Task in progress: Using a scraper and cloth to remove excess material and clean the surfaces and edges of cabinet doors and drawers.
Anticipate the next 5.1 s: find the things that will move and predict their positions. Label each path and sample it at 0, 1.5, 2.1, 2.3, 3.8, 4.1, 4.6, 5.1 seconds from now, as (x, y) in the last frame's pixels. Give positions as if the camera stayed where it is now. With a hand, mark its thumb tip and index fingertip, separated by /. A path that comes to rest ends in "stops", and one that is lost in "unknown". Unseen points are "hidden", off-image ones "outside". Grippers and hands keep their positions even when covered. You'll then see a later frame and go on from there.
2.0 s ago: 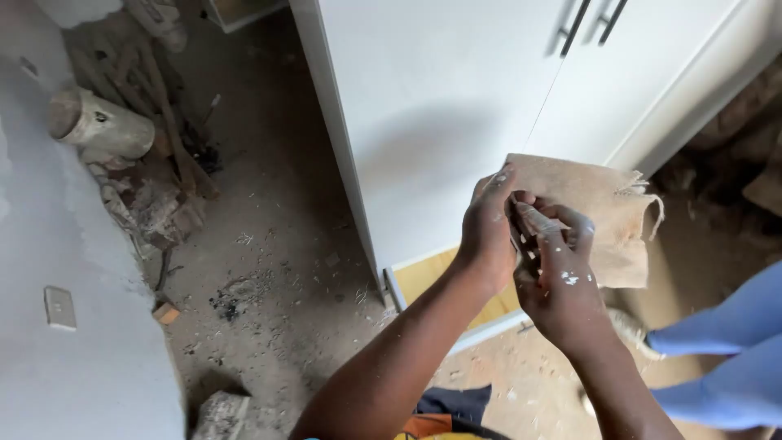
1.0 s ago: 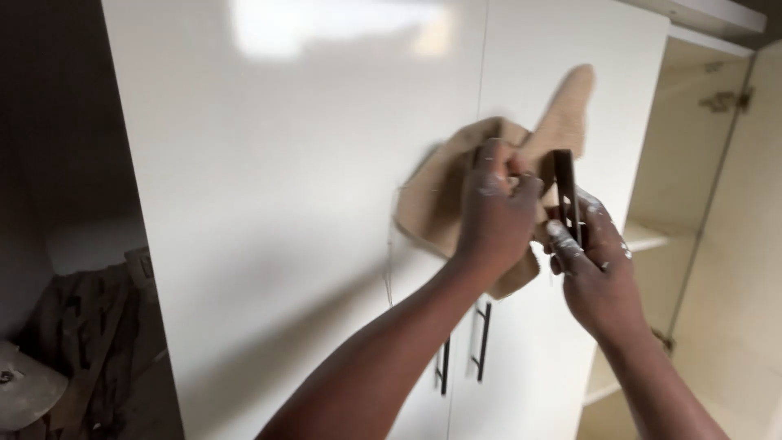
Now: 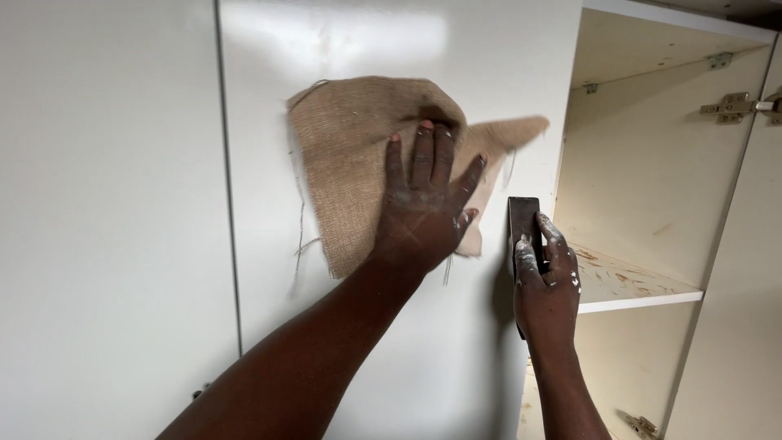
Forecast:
beige burlap cloth: (385, 159) (473, 138) (462, 122) (466, 123) hidden hidden hidden outside
slotted metal scraper blade: (524, 251) (577, 267) (584, 254) (584, 271) outside hidden hidden outside
left hand: (478, 214)/(484, 162) (538, 167)/(553, 138) (536, 154)/(548, 112) (538, 130)/(550, 110) outside unknown
right hand: (528, 246)/(544, 215) (577, 237)/(587, 265) (582, 217)/(593, 245) (577, 233)/(589, 257) outside unknown

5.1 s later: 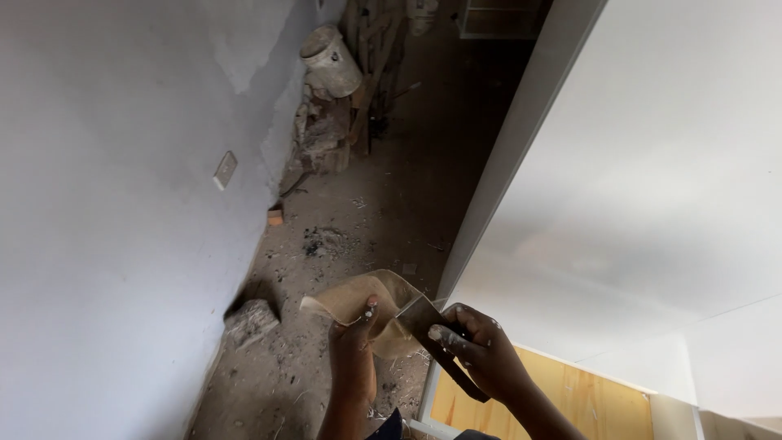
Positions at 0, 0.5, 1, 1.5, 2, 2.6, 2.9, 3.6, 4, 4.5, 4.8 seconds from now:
beige burlap cloth: (373, 306) (368, 220) (378, 231) (460, 327) outside outside outside (452, 431) (457, 430) (442, 396) (423, 388)
slotted metal scraper blade: (442, 347) (408, 268) (374, 279) (438, 386) outside outside outside outside outside outside outside
left hand: (376, 301)/(374, 289) (368, 215)/(358, 222) (382, 232)/(383, 230) (424, 301)/(427, 302) (473, 421)/(476, 416) outside (464, 424)/(473, 425) (433, 412)/(428, 410) (436, 386)/(438, 386) (407, 360)/(405, 355) (391, 350)/(395, 327)
right hand: (434, 332)/(438, 338) (418, 260)/(412, 263) (389, 251)/(397, 255) (478, 356)/(475, 365) outside outside outside outside outside outside (478, 430)/(482, 429)

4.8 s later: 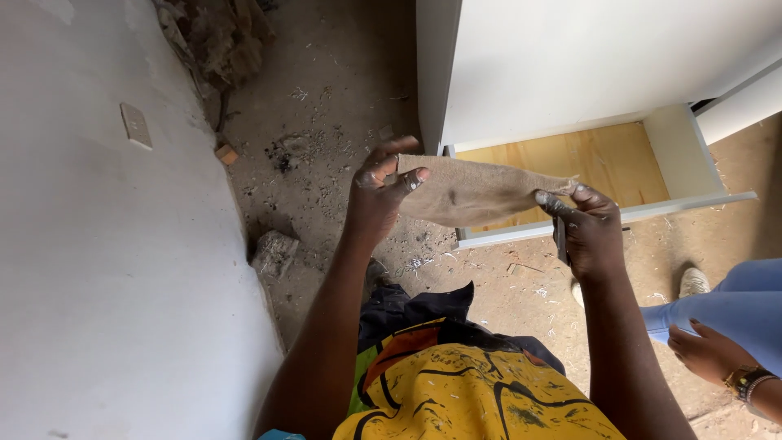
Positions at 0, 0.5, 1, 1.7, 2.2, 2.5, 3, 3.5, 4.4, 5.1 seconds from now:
beige burlap cloth: (474, 191) (457, 189) (423, 181) (428, 182) (394, 148) (374, 167) (350, 150) (369, 133) (400, 167) (412, 176)
slotted metal scraper blade: (561, 237) (551, 231) (521, 222) (527, 188) (485, 194) (445, 206) (435, 215) (408, 193) (430, 192) (462, 190)
left hand: (429, 172)/(420, 152) (408, 165)/(388, 181) (378, 190)/(366, 133) (344, 186)/(349, 181) (326, 165)/(329, 150) (335, 159)/(343, 155) (312, 131)/(331, 129) (336, 104)/(374, 117) (253, 91)/(246, 89) (318, 115)/(324, 114)
right hand: (538, 199)/(542, 196) (535, 179)/(543, 180) (493, 185)/(528, 148) (496, 150)/(487, 134) (455, 153)/(459, 154) (433, 179)/(418, 176) (406, 201)/(391, 182) (384, 146)/(384, 120) (407, 155)/(418, 149) (436, 162)/(430, 160)

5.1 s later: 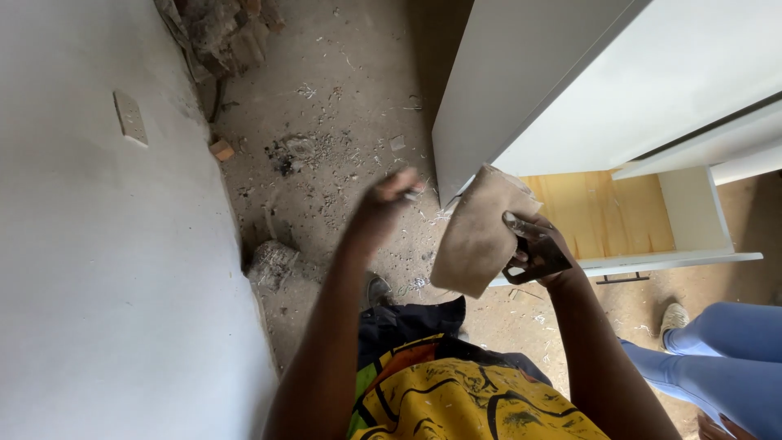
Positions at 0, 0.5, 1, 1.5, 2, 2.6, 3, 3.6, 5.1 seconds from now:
beige burlap cloth: (480, 232) (450, 212) (451, 213) (449, 213) (436, 212) (381, 208) (327, 200) (416, 221) (638, 313)
slotted metal scraper blade: (538, 257) (503, 260) (505, 262) (514, 272) (524, 292) (526, 292) (581, 290) (528, 293) (646, 381)
left hand: (421, 183)/(409, 169) (424, 188)/(431, 187) (430, 182)/(437, 184) (428, 184)/(435, 181) (434, 200)/(427, 192) (372, 201)/(367, 202) (317, 190)/(308, 193) (417, 201)/(409, 201) (647, 313)/(634, 307)
right hand: (511, 223)/(501, 218) (476, 232)/(475, 230) (481, 236)/(480, 236) (488, 240)/(488, 241) (495, 266)/(489, 263) (501, 262)/(500, 260) (565, 245)/(563, 244) (512, 272)/(520, 283) (656, 357)/(649, 352)

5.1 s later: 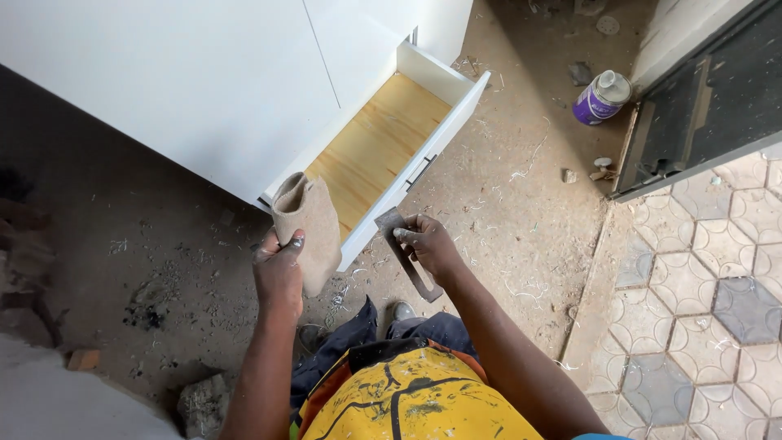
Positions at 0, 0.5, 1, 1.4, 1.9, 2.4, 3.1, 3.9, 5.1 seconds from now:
beige burlap cloth: (308, 230) (315, 233) (318, 207) (284, 190) (333, 207) (363, 222) (383, 207) (454, 201) (437, 170)
slotted metal scraper blade: (408, 254) (414, 250) (403, 227) (414, 220) (506, 193) (530, 203) (543, 192) (473, 220) (451, 181)
left hand: (306, 226)/(307, 227) (286, 221)/(299, 224) (299, 204)/(302, 201) (260, 178)/(273, 179) (309, 199)/(311, 205) (353, 223)/(345, 228) (362, 207)/(362, 208) (438, 183)/(434, 190) (413, 172)/(408, 167)
right hand: (393, 233)/(397, 231) (419, 215)/(416, 225) (410, 205)/(410, 205) (429, 194)/(429, 199) (520, 166)/(516, 168) (532, 170)/(530, 176) (558, 170)/(557, 173) (465, 205)/(460, 207) (451, 163)/(451, 168)

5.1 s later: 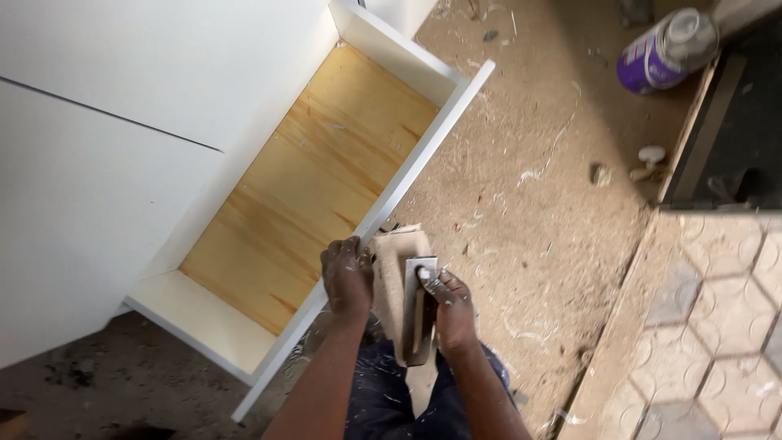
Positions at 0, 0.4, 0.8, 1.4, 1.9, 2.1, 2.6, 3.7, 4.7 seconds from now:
beige burlap cloth: (395, 287) (420, 252) (401, 229) (381, 242) (374, 238) (375, 231) (375, 220) (363, 245) (354, 253)
slotted metal scraper blade: (419, 310) (436, 260) (410, 235) (394, 247) (389, 241) (389, 236) (389, 224) (377, 248) (368, 256)
white drawer with plywood bottom: (312, 202) (313, 208) (309, 218) (290, 217) (269, 202) (277, 201) (278, 187) (279, 178) (272, 151)
left hand: (364, 254)/(355, 243) (373, 242)/(361, 239) (373, 230)/(368, 237) (343, 210)/(335, 215) (323, 193)/(315, 195) (336, 214)/(327, 205) (338, 208)/(329, 209) (322, 213)/(329, 214) (297, 177)/(297, 171)
right hand: (419, 272)/(419, 280) (440, 220)/(434, 226) (414, 206)/(407, 207) (389, 218)/(384, 222) (380, 211)/(378, 219) (382, 203)/(379, 207) (380, 197)/(379, 202) (356, 226)/(359, 232) (350, 234)/(354, 239)

